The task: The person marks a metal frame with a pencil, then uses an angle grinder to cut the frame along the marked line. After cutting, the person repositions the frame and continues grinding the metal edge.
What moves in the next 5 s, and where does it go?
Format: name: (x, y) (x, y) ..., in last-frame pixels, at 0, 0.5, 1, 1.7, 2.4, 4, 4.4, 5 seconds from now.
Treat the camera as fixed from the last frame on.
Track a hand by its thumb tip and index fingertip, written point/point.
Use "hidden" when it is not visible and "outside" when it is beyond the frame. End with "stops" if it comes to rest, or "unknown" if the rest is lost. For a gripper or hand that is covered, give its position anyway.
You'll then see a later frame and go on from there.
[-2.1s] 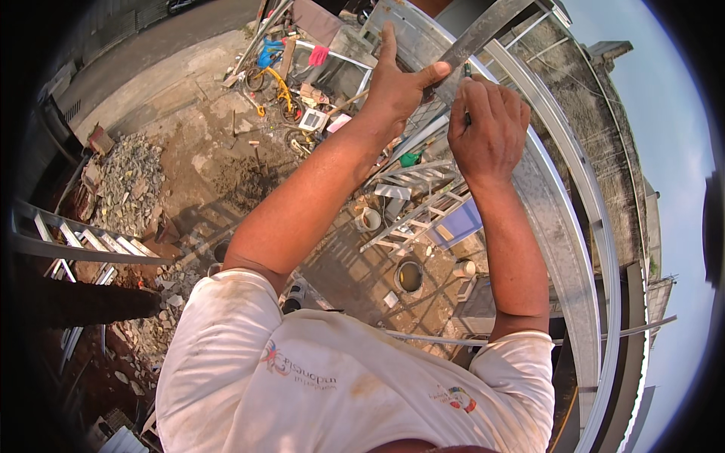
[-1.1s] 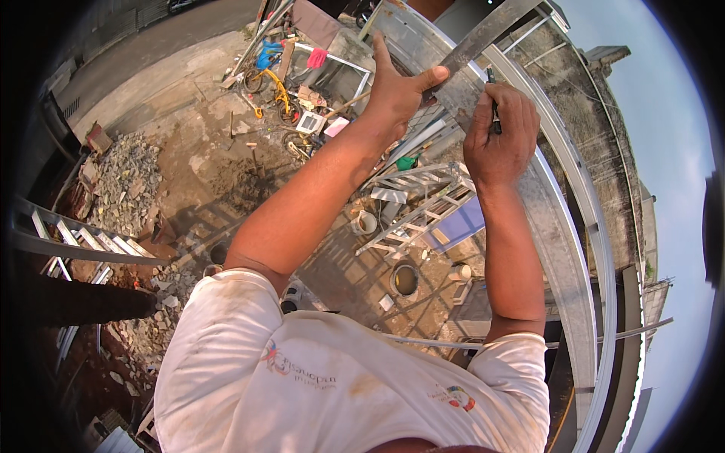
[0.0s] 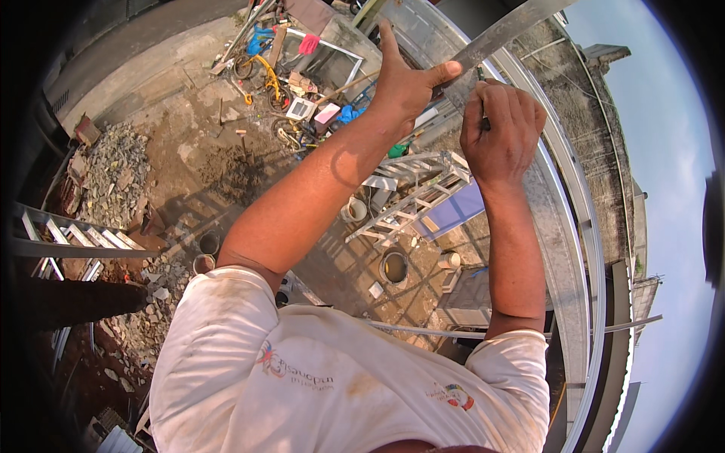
metal try square: (478, 50) (478, 52) (477, 51) (478, 50) (476, 49) (359, 141) (452, 132) (510, 87)
green pencil: (483, 104) (469, 113) (457, 116) (455, 117) (447, 115) (470, 302) (467, 304) (521, 172)
left hand: (460, 72)/(385, 29) (466, 69)/(391, 17) (462, 65)/(386, 13) (459, 64)/(383, 14) (457, 71)/(383, 28) (295, 274)/(351, 289) (373, 263)/(432, 282) (477, 110)/(444, 79)
right hand: (473, 96)/(478, 93) (461, 106)/(464, 104) (450, 117)/(453, 115) (446, 117)/(449, 115) (442, 117)/(447, 116) (384, 329)/(446, 318) (383, 327)/(441, 341) (486, 161)/(506, 159)

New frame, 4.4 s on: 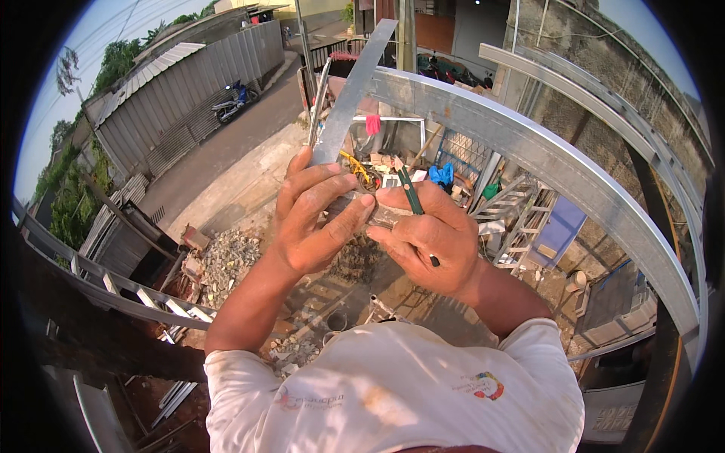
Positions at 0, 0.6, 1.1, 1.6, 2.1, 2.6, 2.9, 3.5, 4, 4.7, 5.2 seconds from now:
metal try square: (334, 134) (421, 87) (434, 81) (332, 41) (408, 63) (414, 73) (411, 74) (415, 77) stops
green pencil: (417, 211) (465, 129) (464, 98) (447, 154) (458, 254) (514, 235) (538, 207) (549, 130) (477, 54) (446, 65) (450, 64)
left hand: (361, 207)/(365, 191) (412, 113)/(397, 108) (432, 89)/(409, 83) (338, 61)/(325, 57) (383, 95)/(402, 89) (389, 90)/(400, 82) (386, 88)/(395, 80) (388, 90)/(395, 85) (387, 93)/(397, 84) (382, 91)/(396, 82) (385, 87)/(396, 80)
right hand: (371, 238)/(397, 232) (436, 137)/(447, 128) (450, 113)/(456, 104) (427, 167)/(433, 161) (444, 254)/(452, 252) (498, 237)/(505, 238) (530, 204)/(533, 206) (529, 129)/(534, 134) (479, 65)/(465, 66) (447, 62)/(428, 75) (454, 62)/(435, 76)

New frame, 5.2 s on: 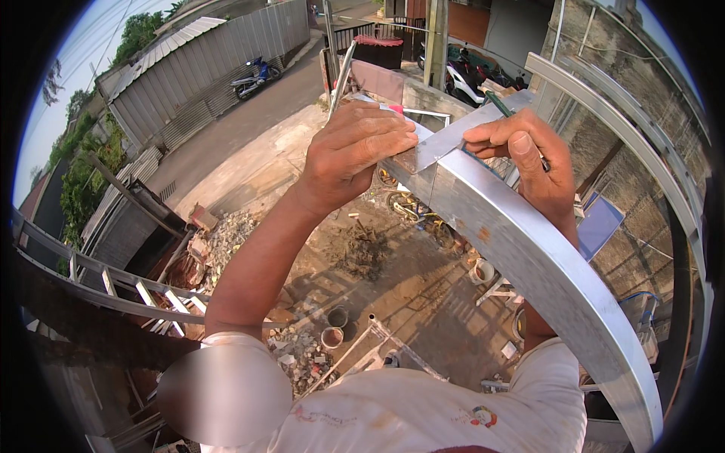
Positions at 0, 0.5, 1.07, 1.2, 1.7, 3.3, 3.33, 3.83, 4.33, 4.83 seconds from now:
green pencil: (515, 127) (545, 126) (496, 128) (494, 127) (489, 130) (492, 128) (492, 127) (491, 120) (498, 116) (486, 119)
left hand: (392, 142)/(411, 138) (401, 146)/(426, 137) (407, 151)/(428, 139) (407, 151)/(429, 140) (409, 152)/(429, 142) (407, 150)/(428, 139) (406, 150)/(427, 139) (401, 147)/(426, 138) (403, 148)/(422, 141) (398, 144)/(420, 138)
right hand: (525, 132)/(482, 138) (572, 122)/(520, 114) (504, 101)/(481, 127) (498, 105)/(479, 131) (487, 110)/(477, 139) (481, 116)/(476, 142) (480, 118)/(475, 143) (474, 111)/(471, 137) (484, 101)/(480, 131) (467, 109)/(467, 135)

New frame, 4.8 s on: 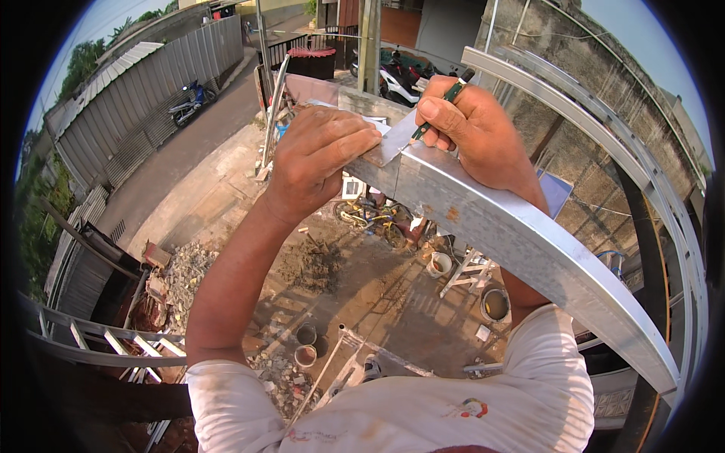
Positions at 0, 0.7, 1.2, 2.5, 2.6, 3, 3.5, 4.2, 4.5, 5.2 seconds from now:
metal try square: (399, 137) (395, 138) (323, 85) (312, 381) (320, 381) (334, 386) (330, 386) (291, 429) outside outside
green pencil: (439, 109) (433, 109) (520, 147) (341, 368) (349, 366) (364, 369) (360, 369) (299, 409) outside outside
left hand: (354, 143)/(377, 133) (350, 140)/(371, 132) (280, 112)/(287, 94) (296, 380)/(264, 349) (304, 380)/(283, 352) (324, 384)/(322, 379) (328, 395)/(324, 378) (312, 410)/(307, 408) outside outside
right hand: (422, 101)/(421, 126) (417, 102)/(419, 122) (519, 135)/(504, 141) (330, 382)/(335, 366) (339, 378)/(342, 366) (354, 377)/(358, 367) (351, 375)/(353, 365) (407, 370)/(398, 365) (413, 387)/(405, 385) (408, 377)/(412, 378)

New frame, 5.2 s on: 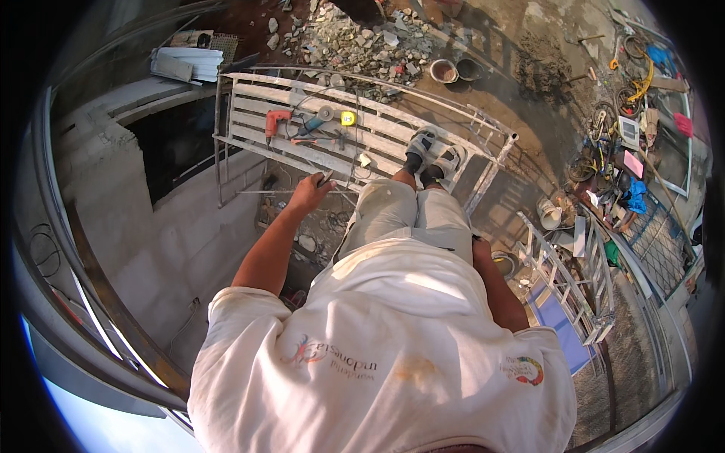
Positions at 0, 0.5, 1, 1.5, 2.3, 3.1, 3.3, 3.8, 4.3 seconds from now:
metal try square: (297, 190) (304, 171) (314, 160) (330, 159) (331, 153) stops
green pencil: (324, 179) (322, 184) (326, 175) (351, 164) hidden hidden hidden hidden hidden
teal angle grinder: (314, 121) (314, 121) (314, 121) (314, 121) (312, 119) (323, 116) (322, 115) (308, 108) (380, 103)
left hand: (334, 183)/(323, 183) (333, 180)/(327, 182) (334, 174)/(327, 174) (354, 163)/(348, 166) (316, 133)/(303, 134) (335, 123)/(331, 113) (334, 125)/(331, 112) (315, 125)/(311, 105) (390, 137)/(389, 102)
right hand: (468, 236)/(466, 237) (470, 251)/(465, 256) (493, 238)/(492, 244) (483, 190)/(484, 194) (472, 186)/(472, 189) (469, 192)/(467, 196) (461, 193)/(459, 194) (468, 200)/(465, 199) (455, 196)/(462, 184)

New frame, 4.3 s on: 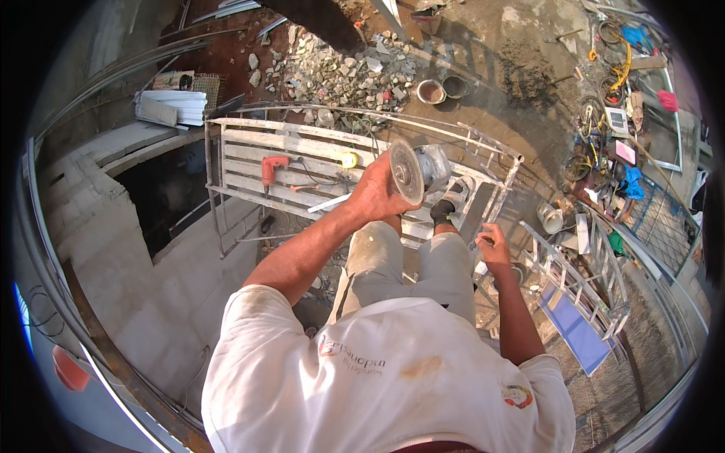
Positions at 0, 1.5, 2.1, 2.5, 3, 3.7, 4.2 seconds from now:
teal angle grinder: (415, 172) (608, 355) (634, 348) (637, 347) (631, 312) (617, 292) (609, 278)
left hand: (419, 200)/(413, 159) (540, 351)/(609, 299) (565, 347)/(627, 305) (567, 363)/(613, 290) (534, 304)/(610, 282) (530, 292)/(594, 267) (495, 277)/(546, 206)
right hand: (478, 239)/(483, 225) (600, 358)/(615, 327) (632, 351)/(644, 324) (632, 358)/(646, 323) (630, 315)/(640, 284) (615, 275)/(617, 261) (612, 275)/(618, 256)

